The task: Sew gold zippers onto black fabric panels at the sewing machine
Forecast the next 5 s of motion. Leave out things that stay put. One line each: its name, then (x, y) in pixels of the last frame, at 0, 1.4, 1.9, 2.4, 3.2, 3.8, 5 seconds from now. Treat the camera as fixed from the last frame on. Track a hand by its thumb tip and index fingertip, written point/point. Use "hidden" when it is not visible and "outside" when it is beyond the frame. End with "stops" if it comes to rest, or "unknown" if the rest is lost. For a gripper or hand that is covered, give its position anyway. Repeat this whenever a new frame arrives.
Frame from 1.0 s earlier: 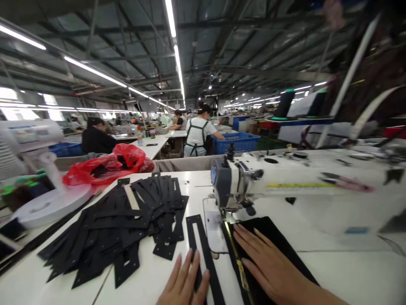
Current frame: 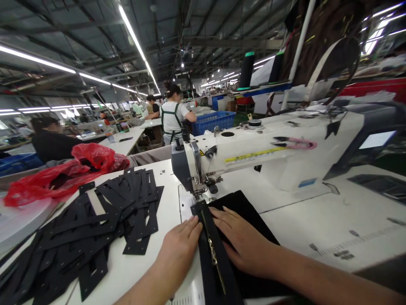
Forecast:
black slotted zipper facing strip: (213, 252) (208, 226) (210, 229) (216, 236) (210, 247) (207, 228) (208, 227)
black fabric panel with gold zipper: (241, 237) (240, 224) (242, 226) (244, 227) (239, 234) (233, 215) (235, 213)
right hand: (222, 242)/(205, 221) (213, 240)/(206, 214) (217, 241)/(208, 214) (220, 238)/(212, 211) (223, 244)/(202, 220) (220, 228)/(201, 208) (222, 228)/(203, 211)

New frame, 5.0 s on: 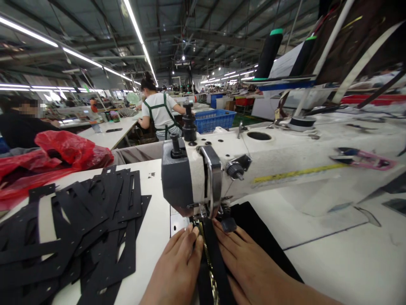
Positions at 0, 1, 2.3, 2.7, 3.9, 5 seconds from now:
black slotted zipper facing strip: (211, 273) (209, 270) (214, 275) (209, 256) (208, 251) (214, 249)
black fabric panel with gold zipper: (251, 252) (247, 253) (255, 260) (247, 244) (243, 235) (246, 234)
left hand: (194, 256)/(207, 239) (197, 245)/(208, 234) (198, 259)/(207, 246) (195, 243)/(205, 237) (194, 259)/(207, 248) (200, 256)/(208, 248)
right hand: (231, 274)/(202, 242) (224, 264)/(201, 232) unknown

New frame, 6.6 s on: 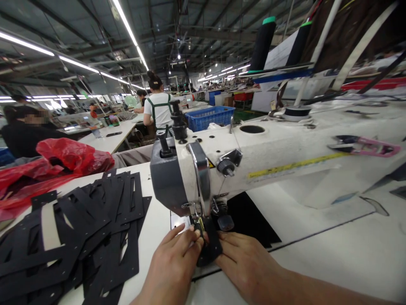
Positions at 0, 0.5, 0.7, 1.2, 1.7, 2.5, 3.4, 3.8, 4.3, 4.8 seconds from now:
black slotted zipper facing strip: (206, 233) (205, 226) (202, 226) (201, 223) (201, 223) (201, 224) (240, 217) (238, 221) (235, 225) (232, 224)
black fabric panel with gold zipper: (241, 222) (241, 215) (239, 215) (237, 211) (236, 209) (237, 208) (260, 251) (254, 259) (248, 266) (259, 283)
left hand: (198, 248)/(208, 243) (195, 236)/(204, 235) (196, 253)/(205, 250) (197, 238)/(203, 236) (195, 231)/(199, 232) (196, 230)/(199, 232) (207, 260)/(220, 269) unknown
right hand: (214, 259)/(208, 264) (212, 247)/(206, 252) (218, 255)/(208, 252) (216, 241)/(199, 242) (214, 237)/(201, 237) (213, 236)/(197, 234) (219, 257)/(205, 289) unknown

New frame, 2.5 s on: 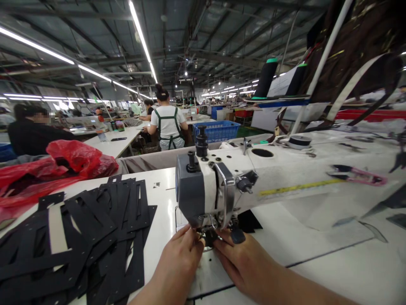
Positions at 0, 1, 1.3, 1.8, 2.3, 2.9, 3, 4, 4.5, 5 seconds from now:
black slotted zipper facing strip: (208, 236) (249, 231) (245, 235) (241, 239) (240, 238) (247, 233) (247, 233) (244, 225) (235, 224) (246, 227)
black fabric panel with gold zipper: (244, 222) (269, 266) (262, 274) (254, 284) (267, 300) (260, 283) (259, 280) (259, 278) (247, 231) (253, 244)
left hand: (203, 242)/(206, 245) (221, 270)/(230, 282) unknown
right hand: (220, 249)/(205, 246) (229, 270)/(213, 304) unknown

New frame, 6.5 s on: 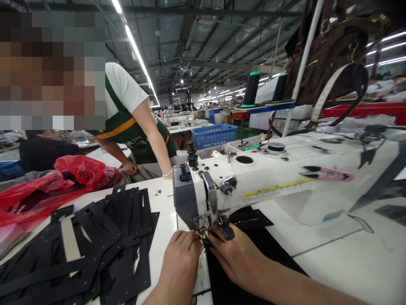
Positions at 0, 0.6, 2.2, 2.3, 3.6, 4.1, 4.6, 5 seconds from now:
black slotted zipper facing strip: (240, 222) (239, 223) (235, 256) (231, 260) (218, 269) (213, 259) (210, 250) (221, 282)
black fabric panel with gold zipper: (251, 264) (251, 268) outside outside (251, 262) (244, 250) (238, 239) (255, 274)
left hand: (199, 242)/(204, 246) (199, 242)/(203, 246) (213, 277)/(221, 264) (216, 271)/(221, 260) unknown
right hand: (215, 247)/(203, 241) (217, 240)/(206, 241) (250, 261)/(249, 279) (251, 282)/(246, 296) (242, 208)/(233, 211) unknown

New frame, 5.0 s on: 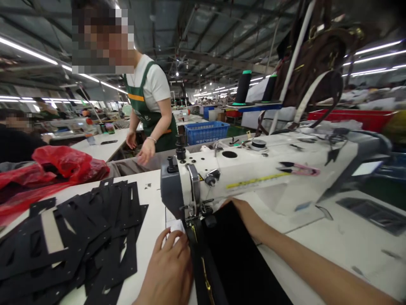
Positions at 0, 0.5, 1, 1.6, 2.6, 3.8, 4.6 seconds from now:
black slotted zipper facing strip: (203, 267) (201, 259) (202, 264) (204, 272) (206, 280) (200, 260) (197, 252)
black fabric panel with gold zipper: (233, 258) (233, 254) (229, 249) (231, 256) (235, 261) (228, 250) (230, 246)
left hand: (186, 265)/(197, 255) (186, 263)/(194, 252) (180, 261)/(197, 243) (186, 261)/(200, 247) (188, 284)/(204, 268) (196, 294)/outside unknown
right hand: (228, 209)/(224, 214) (226, 207)/(226, 210) (204, 244)/(193, 232) (205, 245)/(194, 234) (219, 284)/(208, 280) outside (207, 274)/(198, 254)

